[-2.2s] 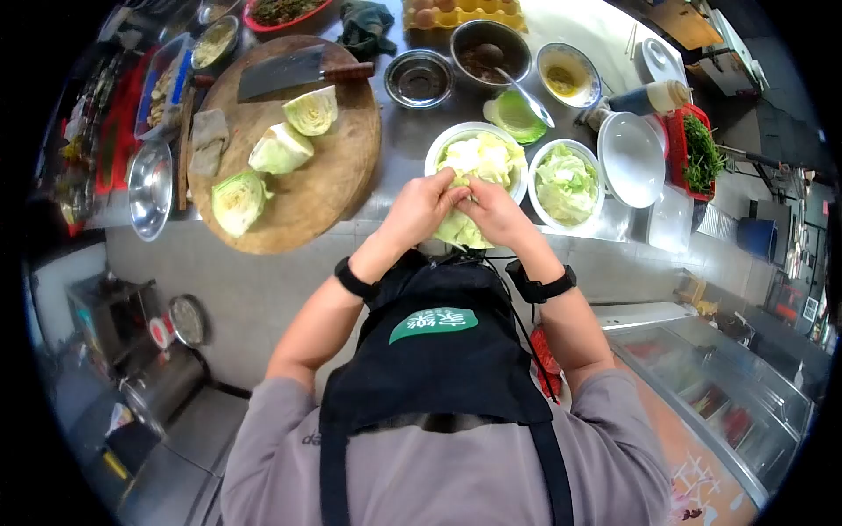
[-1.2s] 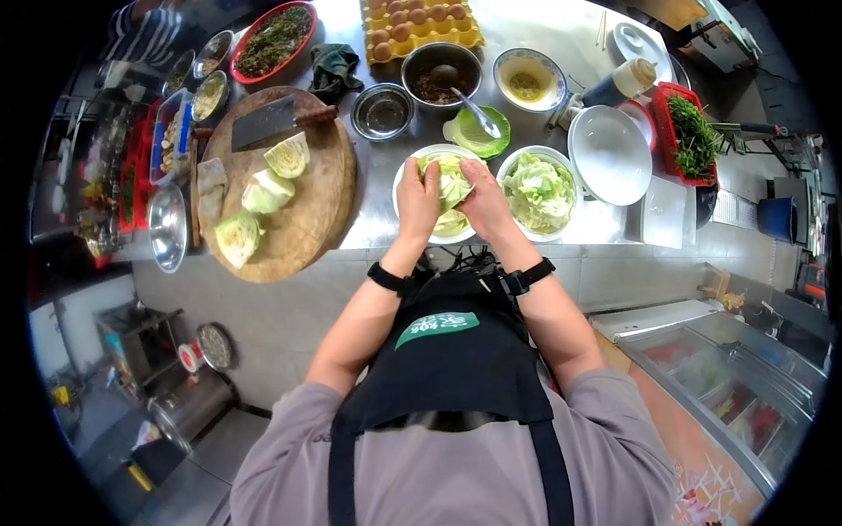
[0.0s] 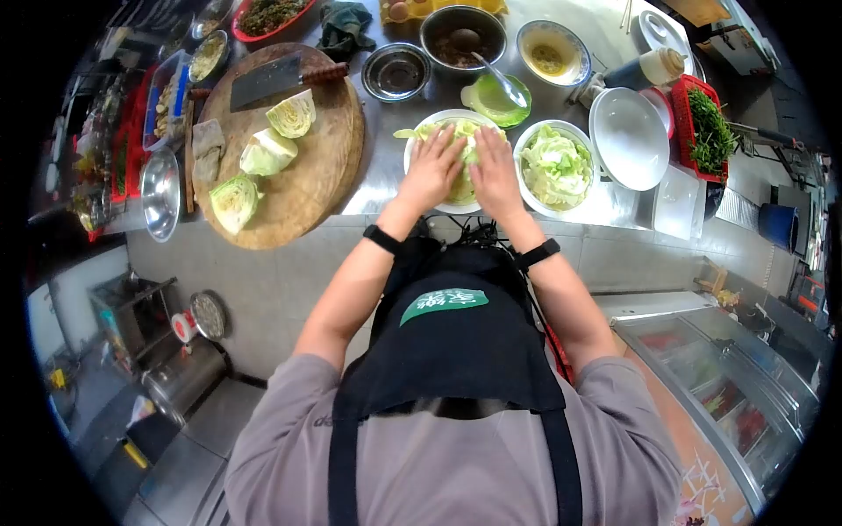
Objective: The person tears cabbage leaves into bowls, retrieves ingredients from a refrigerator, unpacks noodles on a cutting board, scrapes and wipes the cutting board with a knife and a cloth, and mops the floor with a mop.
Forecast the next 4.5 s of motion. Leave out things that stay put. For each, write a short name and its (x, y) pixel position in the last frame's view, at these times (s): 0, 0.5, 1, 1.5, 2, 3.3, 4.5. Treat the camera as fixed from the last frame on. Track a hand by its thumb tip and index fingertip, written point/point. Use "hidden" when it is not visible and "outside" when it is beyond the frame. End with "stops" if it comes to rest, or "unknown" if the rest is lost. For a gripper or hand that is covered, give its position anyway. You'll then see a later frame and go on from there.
small cabbage wedge: (292, 114) (292, 114) (300, 124) (319, 118) (313, 136) (307, 138) (321, 143)
left hand: (460, 167)/(462, 136) (408, 148)/(399, 102) (309, 122)/(302, 92) (320, 134)/(314, 87) (312, 176)/(286, 121) (301, 177)/(275, 118) (311, 173)/(291, 119)
right hand: (472, 166)/(479, 133) (482, 168)/(491, 131) (478, 152)/(484, 127) (335, 151)/(355, 129) (316, 142)/(335, 113) (298, 151)/(332, 119) (309, 157)/(347, 124)

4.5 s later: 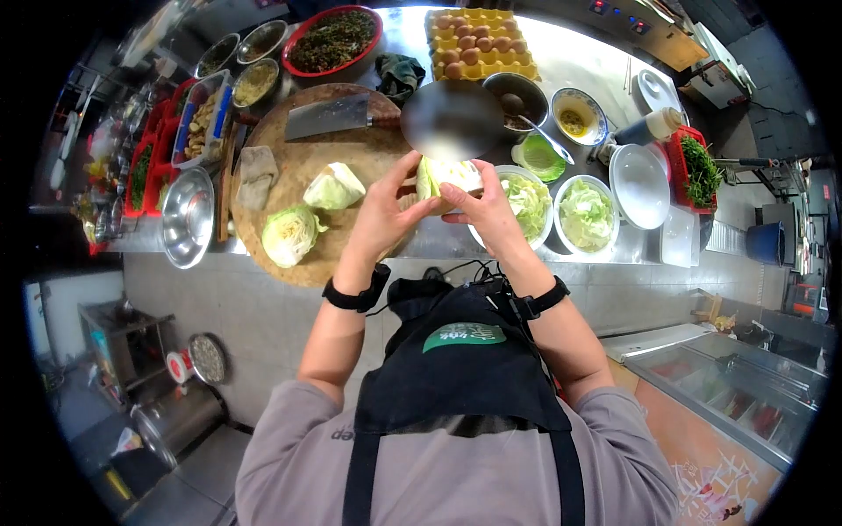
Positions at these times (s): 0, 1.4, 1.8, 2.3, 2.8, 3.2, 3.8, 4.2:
small cabbage wedge: (446, 175) (464, 180) (465, 182) (454, 175) (421, 184) (387, 176) (376, 194) (393, 165)
large outer cabbage leaves: hidden hidden hidden hidden (377, 162) (371, 190) (322, 168) (299, 165)
left hand: (439, 200)/(425, 148) (457, 212)/(446, 158) (450, 206)/(449, 156) (438, 192)/(432, 155) (390, 178)/(389, 162) (378, 178)/(372, 158) (353, 157)/(353, 149) (303, 157)/(316, 154)
right hand: (444, 184)/(460, 163) (459, 204)/(477, 174) (452, 204)/(478, 172) (452, 187)/(458, 166) (439, 184)/(421, 159) (385, 201)/(396, 145) (380, 222)/(363, 171) (385, 160)/(383, 155)

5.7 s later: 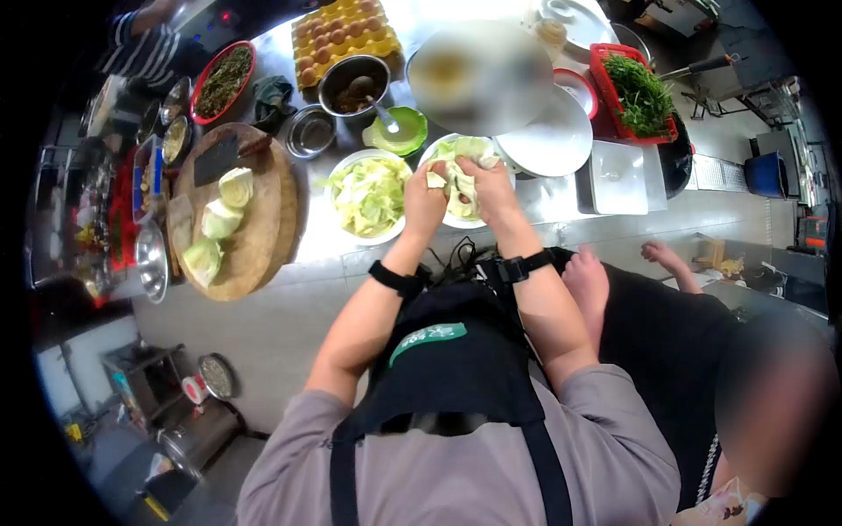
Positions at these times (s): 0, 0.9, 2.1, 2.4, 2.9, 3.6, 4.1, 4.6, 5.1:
large outer cabbage leaves: (458, 175) (481, 169) (487, 150) (484, 143) (480, 149) (485, 154) (482, 158) (476, 164) (471, 167)
left hand: (446, 162)/(448, 166) (472, 157)/(462, 131) (493, 145)/(483, 132) (496, 140)/(486, 143) (478, 118)/(482, 126) (490, 152)/(487, 143) (480, 131)/(487, 149) (464, 143)/(459, 153) (475, 188)/(474, 160)
right hand: (458, 162)/(456, 159) (493, 173)/(495, 157) (495, 159)/(499, 146) (499, 147)/(504, 137) (507, 143)/(503, 142) (488, 158)/(493, 151) (490, 149)/(491, 146) (499, 162)/(502, 155) (486, 188)/(499, 161)

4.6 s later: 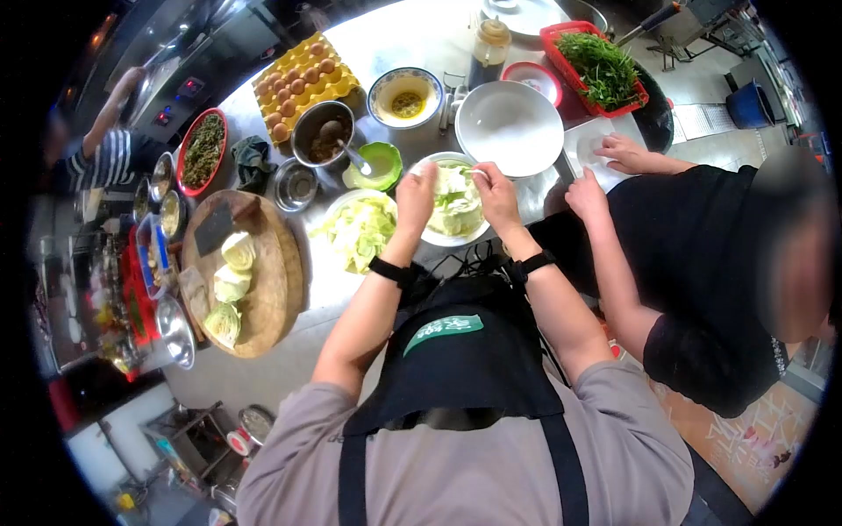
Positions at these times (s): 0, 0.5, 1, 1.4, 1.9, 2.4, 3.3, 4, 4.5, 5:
left hand: (433, 169)/(432, 178) (458, 206)/(450, 179) (460, 230)/(441, 177) (441, 235)/(429, 193) (336, 328)/(328, 307) unknown
right hand: (471, 178)/(473, 169) (467, 204)/(473, 175) (467, 208)/(472, 173) (472, 210)/(477, 180) (412, 241)/(402, 208) (344, 268)/(332, 239) (327, 250)/(319, 235) (308, 207)/(313, 203) (337, 188)/(343, 188) (282, 260)/(274, 248)

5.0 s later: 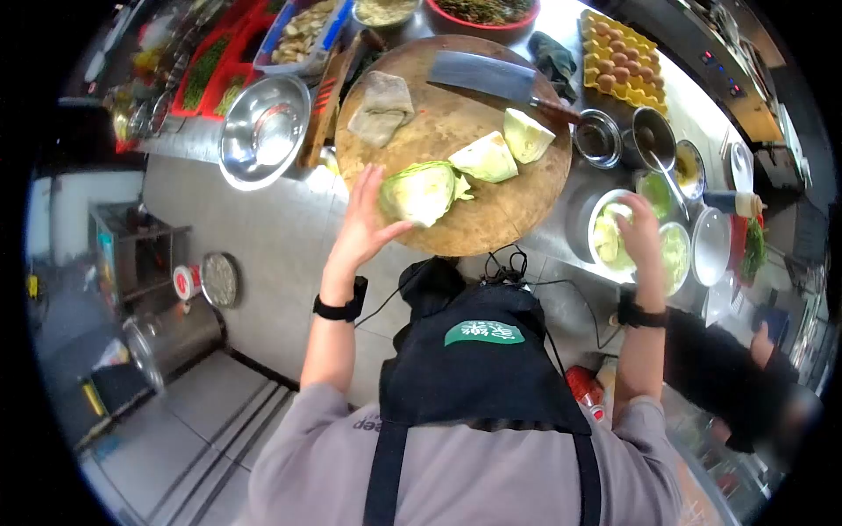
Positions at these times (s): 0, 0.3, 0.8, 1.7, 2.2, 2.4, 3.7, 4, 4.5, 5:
small cabbage wedge: (526, 135) (526, 135) (526, 135) (526, 135) (526, 135) (526, 135) (627, 426) (635, 431) (694, 416) (733, 409)
medium cabbage wedge: (484, 158) (484, 158) (470, 162) (450, 183) (452, 188) (451, 186) (624, 323) (683, 392) (734, 389) (749, 384)
large cabbage wedge: (421, 192) (433, 193) (409, 214) (409, 202) (414, 206) (414, 205) (594, 354) (662, 409) (726, 394) (744, 386)
left hand: (408, 225)/(382, 169) (425, 225)/(419, 166) (407, 229)/(424, 183) (434, 206)/(454, 157) (434, 210)/(456, 158) (434, 206)/(457, 161) (627, 350)/(627, 341) (691, 413)/(692, 393) (744, 398)/(742, 387) (758, 392)/(755, 383)
right hand: (619, 216)/(618, 199) (521, 177)/(541, 160) (484, 182)/(484, 151) (452, 196)/(454, 164) (456, 205)/(456, 181) (471, 192)/(472, 162) (624, 435)/(635, 426) (634, 437)/(644, 431) (696, 419)/(699, 421) (738, 411)/(730, 422)

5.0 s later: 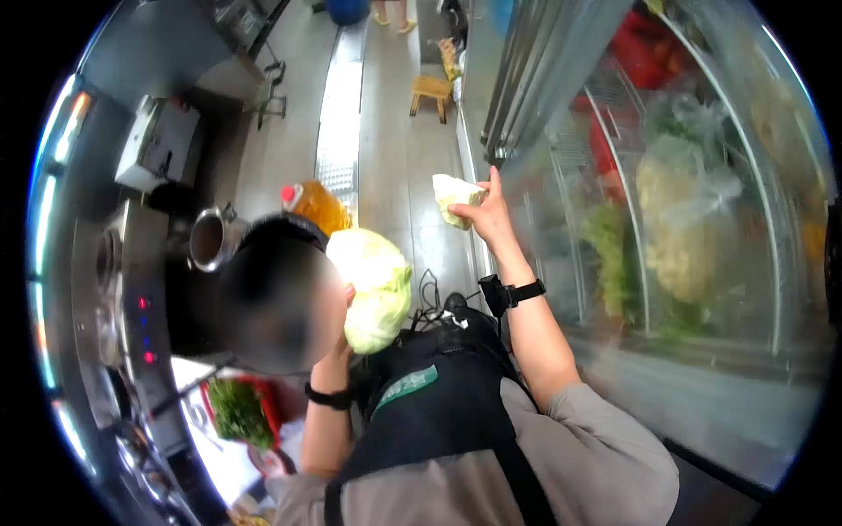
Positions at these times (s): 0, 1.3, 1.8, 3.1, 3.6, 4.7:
small cabbage wedge: (455, 199) (412, 115) (354, 105) (487, 131) (501, 118) (462, 64)
medium cabbage wedge: (366, 260) (294, 124) (291, 115) hidden hidden hidden
large cabbage wedge: (376, 313) (270, 146) (270, 126) (518, 83) (525, 102) (492, 28)
glass refrigerator door: (484, 72) (498, 46) (426, 25) (420, 9) stops
left hand: (349, 290)/(349, 268) (272, 130)/(298, 126) (267, 119)/(293, 114) (522, 81)/(534, 81) (530, 96)/(539, 93) (448, 57)/(459, 55)
right hand: (450, 209)/(491, 174) (409, 117)/(459, 94) (349, 113)/(366, 71) (485, 127)/(497, 140) (500, 117)/(505, 126) (468, 76)/(474, 70)

